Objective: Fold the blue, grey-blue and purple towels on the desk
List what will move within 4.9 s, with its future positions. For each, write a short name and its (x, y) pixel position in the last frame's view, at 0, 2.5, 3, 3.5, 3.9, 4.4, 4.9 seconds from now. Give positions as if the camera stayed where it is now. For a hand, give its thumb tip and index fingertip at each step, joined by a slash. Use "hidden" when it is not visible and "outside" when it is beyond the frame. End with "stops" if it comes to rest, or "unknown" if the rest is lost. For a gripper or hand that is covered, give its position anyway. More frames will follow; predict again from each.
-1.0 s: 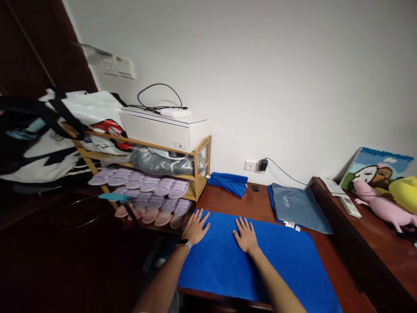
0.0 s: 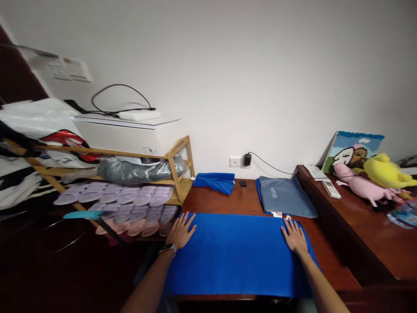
blue towel: (239, 253) (239, 250) (222, 257) (221, 254) (223, 253) (220, 263) (195, 260)
left hand: (194, 225)/(194, 214) (310, 298)/(307, 297) (236, 279)/(231, 290) (243, 285)/(240, 291) (245, 286)/(243, 288) (239, 292)/(240, 296) (152, 283)/(156, 289)
right hand: (283, 228)/(286, 219) (300, 218)/(298, 219) (259, 228)/(257, 227) (268, 228)/(262, 223) (252, 227)/(253, 223) (256, 191)/(255, 189) (187, 212)/(185, 212)

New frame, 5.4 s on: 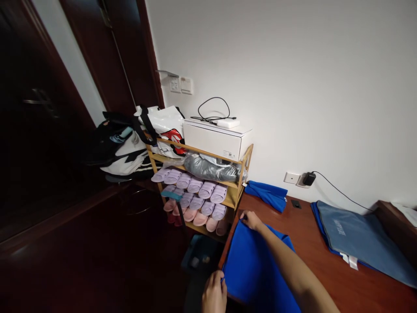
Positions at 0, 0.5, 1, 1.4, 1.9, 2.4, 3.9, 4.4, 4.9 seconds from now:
blue towel: (255, 270) (279, 262) outside outside (284, 266) (288, 263) stops
left hand: (218, 280)/(225, 279) (230, 241)/(234, 239) (267, 223)/(272, 221) (284, 225)/(277, 223) (264, 214)/(264, 213) (270, 223)/(273, 217) (268, 271)/(264, 252) (271, 256)/(266, 239) (284, 256)/(285, 243)
right hand: (243, 221)/(239, 220) (304, 215)/(300, 211) outside/(416, 262) outside (312, 229)/(308, 232) (295, 228)/(290, 220) (305, 281)/(307, 265) (307, 274)/(311, 261) (293, 262)/(294, 248)

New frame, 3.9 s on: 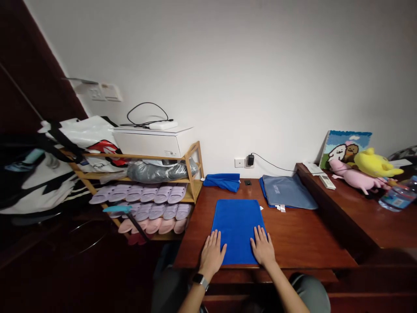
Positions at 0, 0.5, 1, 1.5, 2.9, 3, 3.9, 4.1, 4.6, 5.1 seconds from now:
left hand: (224, 244)/(222, 232) (227, 232)/(224, 221) (237, 228)/(238, 218) (228, 223)/(226, 215) (210, 232)/(214, 228) (223, 230)/(226, 225) (232, 243)/(231, 229) (224, 246)/(221, 232) (236, 242)/(232, 228) (236, 239)/(233, 226)
right hand: (252, 238)/(254, 227) (253, 233)/(257, 223) (243, 229)/(245, 219) (244, 216)/(246, 210) (266, 231)/(260, 230) (250, 230)/(247, 226) (244, 241)/(247, 230) (257, 242)/(262, 231) (245, 240)/(249, 229) (246, 236)/(250, 225)

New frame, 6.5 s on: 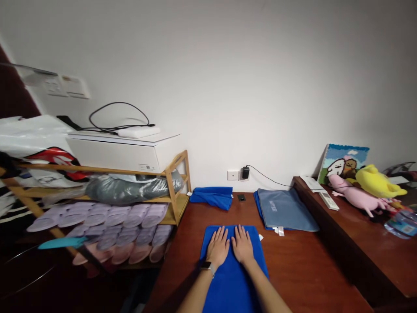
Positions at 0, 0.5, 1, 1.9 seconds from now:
blue towel: (233, 265) (235, 265) (231, 282) (251, 288)
left hand: (227, 241)/(227, 229) (215, 238)/(214, 227) (198, 276)/(190, 264) (224, 240)/(222, 238)
right hand: (235, 238)/(237, 228) (249, 233)/(252, 223) (250, 288)/(247, 270) (278, 249)/(277, 250)

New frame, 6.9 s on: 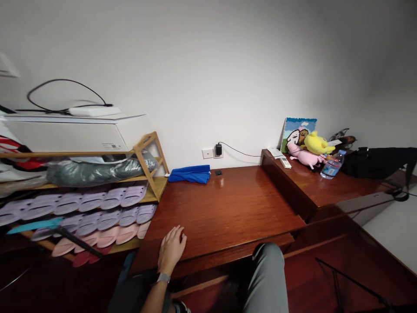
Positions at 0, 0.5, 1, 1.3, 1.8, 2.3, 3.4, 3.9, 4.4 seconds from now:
purple towel: hidden hidden (197, 178) (201, 183) (201, 184) (188, 173) (222, 203) (215, 243) (209, 249)
left hand: (182, 234)/(183, 228) (174, 233)/(177, 226) (170, 238)/(174, 228) (170, 240)/(175, 229) (171, 241)/(175, 229) (172, 237)/(176, 227) (161, 197)/(167, 196) (211, 207)/(212, 208) (198, 240)/(194, 241)

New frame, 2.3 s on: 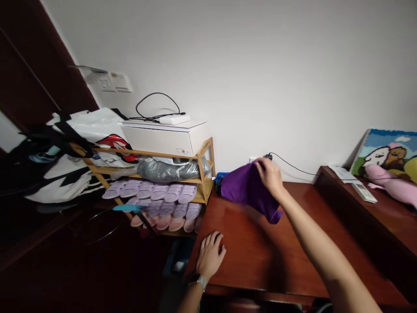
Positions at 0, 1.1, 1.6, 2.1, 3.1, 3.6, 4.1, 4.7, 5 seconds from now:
purple towel: (251, 189) (299, 242) (282, 288) (289, 309) outside (261, 275) (270, 247) (269, 236) (267, 237)
left hand: (221, 247)/(224, 236) (228, 213)/(230, 210) (276, 236)/(275, 236) (270, 284)/(259, 278) (157, 254)/(167, 243) unknown
right hand: (257, 164)/(254, 163) (406, 179)/(402, 180) (274, 245)/(272, 233) (315, 247)/(300, 237) unknown

